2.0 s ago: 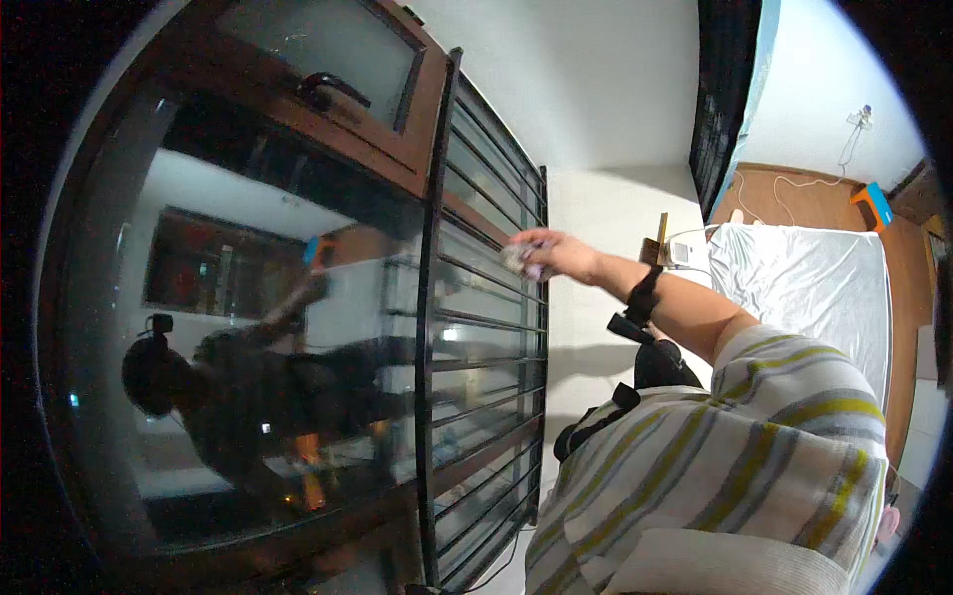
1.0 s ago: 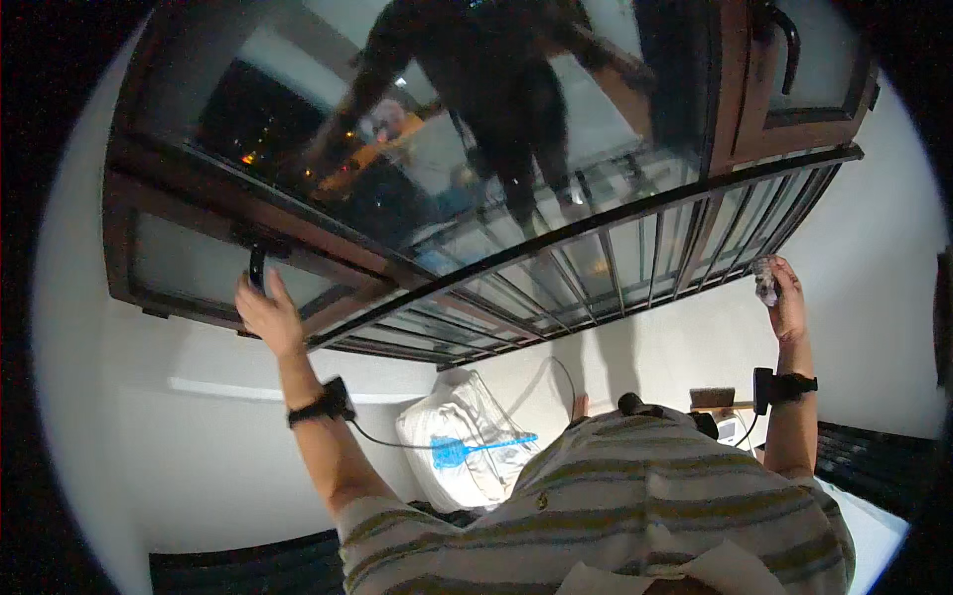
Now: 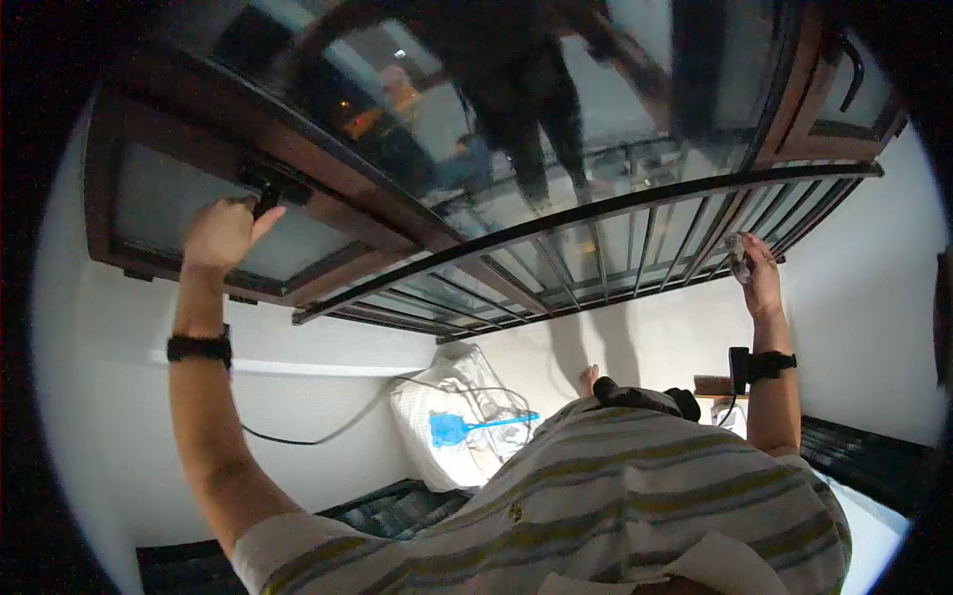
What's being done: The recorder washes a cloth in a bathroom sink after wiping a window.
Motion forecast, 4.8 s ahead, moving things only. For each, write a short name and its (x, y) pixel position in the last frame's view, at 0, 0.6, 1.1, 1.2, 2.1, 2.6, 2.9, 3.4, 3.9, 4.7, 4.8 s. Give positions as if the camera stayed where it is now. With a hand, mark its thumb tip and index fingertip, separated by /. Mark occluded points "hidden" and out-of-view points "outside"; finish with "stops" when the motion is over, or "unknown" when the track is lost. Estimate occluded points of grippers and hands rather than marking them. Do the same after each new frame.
purple-gray cloth: (739, 257) (703, 252) (705, 255) (716, 255) (730, 284) (686, 256) (700, 256) (714, 238) (694, 87) hidden hidden
brown-framed window sash with black handle: (231, 220) (212, 318) (212, 292) (211, 247) (228, 252) (218, 219) (234, 200) (283, 264) hidden hidden hidden
brown-framed window sash with black handle: (852, 89) (852, 89) (852, 89) (852, 89) (852, 89) (852, 89) (852, 89) (852, 89) (768, 19) (792, 17) (810, 35)
left hand: (281, 217)/(243, 230) (203, 402)/(209, 386) (227, 345)/(234, 348) (235, 255)/(239, 279) (237, 284)/(228, 298) (241, 210)/(249, 220) (270, 199)/(288, 193) (341, 274)/(320, 277) (588, 223)/(596, 218) (657, 201)/(664, 200) (677, 209)/(684, 210)
right hand: (746, 243)/(740, 233) (709, 236)/(701, 229) (708, 236)/(702, 228) (723, 242)/(717, 234) (738, 267)/(731, 262) (693, 238)/(685, 231) (701, 243)/(694, 239) (708, 229)/(718, 239) (695, 64)/(713, 46) (754, 68)/(750, 52) (809, 115)/(808, 97)

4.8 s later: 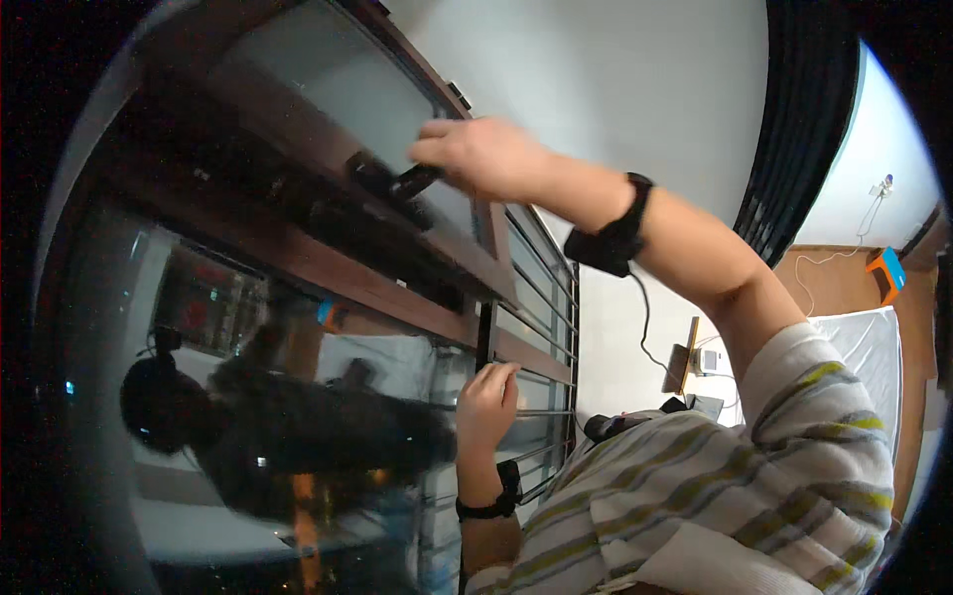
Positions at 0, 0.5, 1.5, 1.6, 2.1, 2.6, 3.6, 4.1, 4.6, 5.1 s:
purple-gray cloth: hidden hidden hidden hidden hidden (594, 227) (576, 286) (469, 197) (252, 134) (218, 147)
brown-framed window sash with black handle: (365, 112) (506, 77) (550, 85) (543, 85) (544, 86) (539, 59) stops
left hand: (512, 376)/(515, 368) (552, 385)/(552, 378) (538, 387)/(536, 380) (533, 392)/(532, 384) (539, 384)/(536, 375) (592, 255)/(573, 240) (569, 285)/(559, 264) (439, 313)/(407, 289) (403, 278)/(351, 259) (386, 278)/(338, 264)
right hand: (451, 167)/(431, 157) (640, 43)/(630, 30) (643, 115)/(668, 106) (644, 110)/(666, 100) (659, 83)/(670, 74) (622, 211)/(584, 182) (562, 265)/(545, 279) (462, 192)/(458, 195) (255, 193)/(235, 159) (239, 178)/(209, 164)

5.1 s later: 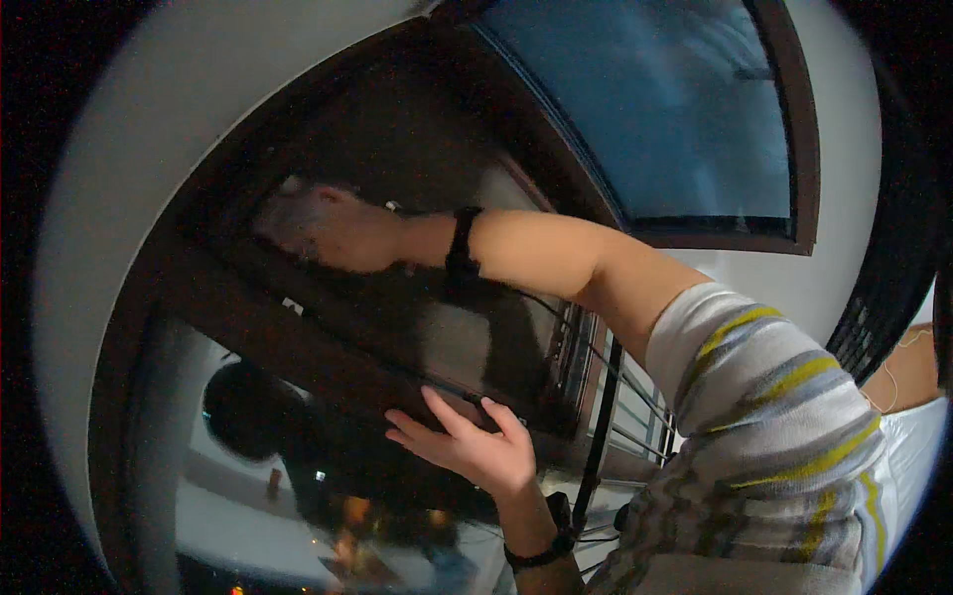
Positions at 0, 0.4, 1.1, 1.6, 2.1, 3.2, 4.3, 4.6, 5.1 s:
purple-gray cloth: (286, 216) (400, 108) (372, 236) (379, 222) (411, 213) (502, 157) (506, 160) (574, 232) (459, 149)
left hand: (479, 404)/(424, 387) (451, 373)/(398, 350) (471, 358)/(426, 332) (494, 392)/(445, 362) outside outside (493, 558)/(476, 542) (496, 566)/(488, 548) (540, 399)/(519, 365)
right hand: (313, 254)/(276, 235) (386, 123)/(373, 113) (382, 286)/(351, 270) (392, 281)/(353, 248) (423, 270)/(401, 253) (488, 188)/(484, 175) (497, 179)/(490, 155) (563, 243)/(557, 244) (447, 170)/(444, 145)

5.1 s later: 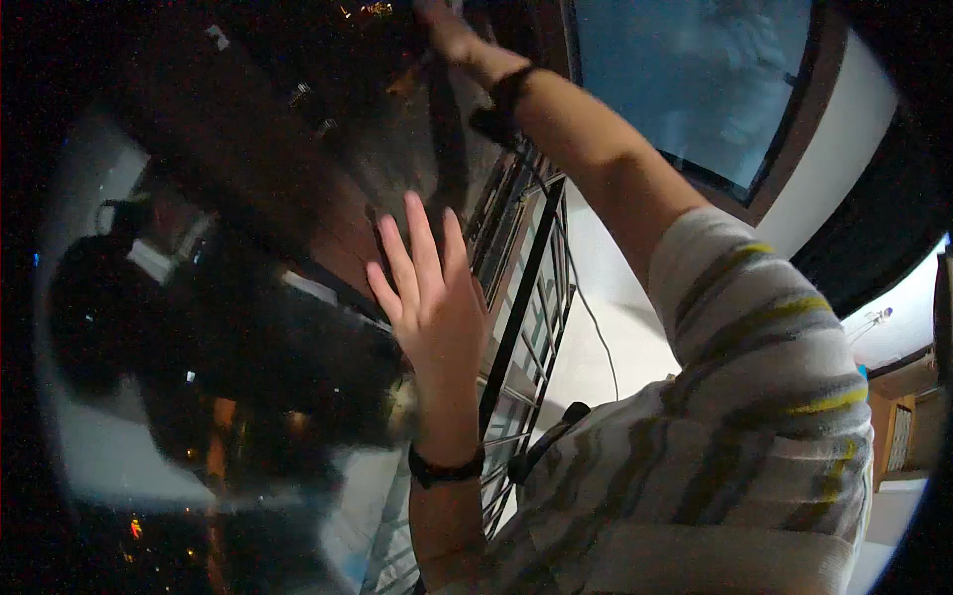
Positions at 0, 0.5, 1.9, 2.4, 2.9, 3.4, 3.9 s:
purple-gray cloth: (435, 6) (485, 139) (414, 237) (376, 158) (450, 266) (410, 172) (459, 235)
left hand: (465, 268)/(451, 224) (430, 242)/(422, 219) (457, 268)/(449, 272) (446, 278)/(442, 281) (450, 278)/(445, 288) stops
right hand: (414, 21)/outside (468, 144)/(466, 139) (417, 262)/(401, 254) (383, 157)/(378, 137) (447, 261)/(442, 252) (405, 172)/(406, 155) (468, 228)/(457, 216)

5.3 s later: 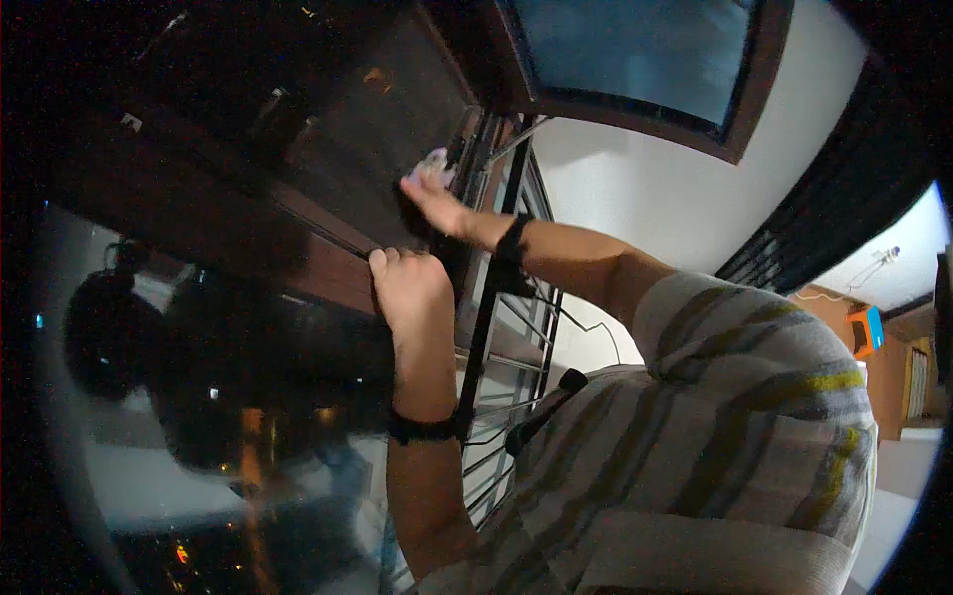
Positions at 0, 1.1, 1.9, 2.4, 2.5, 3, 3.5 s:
purple-gray cloth: (433, 171) (393, 119) outside (450, 109) (410, 56) outside outside
right hand: (415, 172)/(420, 164) (380, 161)/(384, 121) outside (411, 109)/(426, 99) (378, 71)/(391, 52) outside outside

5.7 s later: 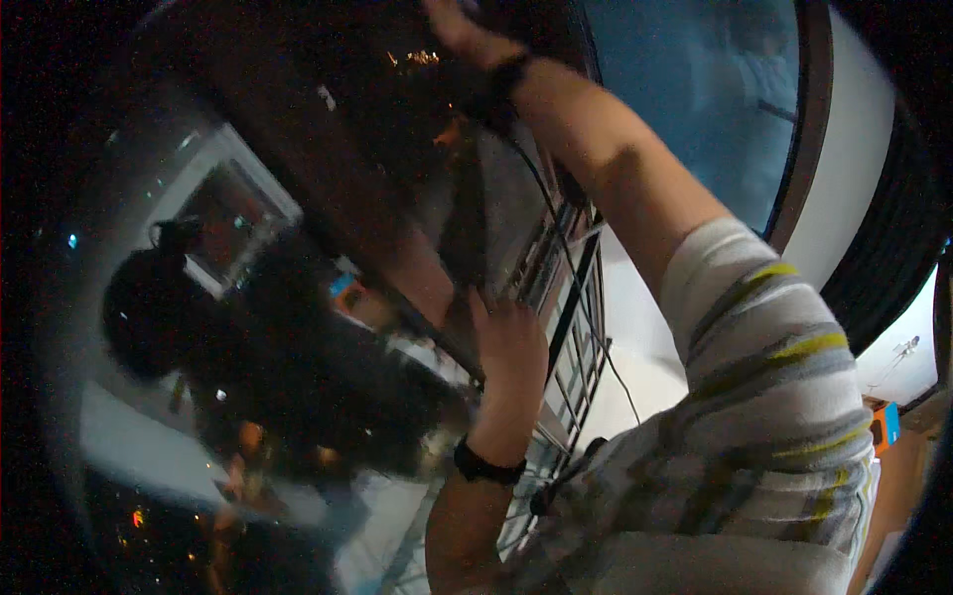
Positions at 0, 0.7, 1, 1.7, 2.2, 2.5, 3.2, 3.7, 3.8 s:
purple-gray cloth: hidden hidden (493, 162) (439, 126) (355, 32) (467, 227) (425, 168) (487, 61) (526, 133)
left hand: (532, 312)/(523, 311) (532, 344)/(523, 338) (528, 344)/(517, 334) (511, 352)/(502, 350) (534, 343)/(527, 341) (517, 325)/(509, 322) (511, 313)/(504, 316) (515, 304)/(508, 313) (508, 305)/(503, 313)
right hand: (441, 13)/outside (403, 64)/(414, 42) (461, 180)/(471, 150) (408, 197)/(417, 141) (357, 122)/(354, 59) (477, 286)/(448, 246) (432, 243)/(403, 204) (448, 110)/(467, 81) (480, 152)/(502, 131)

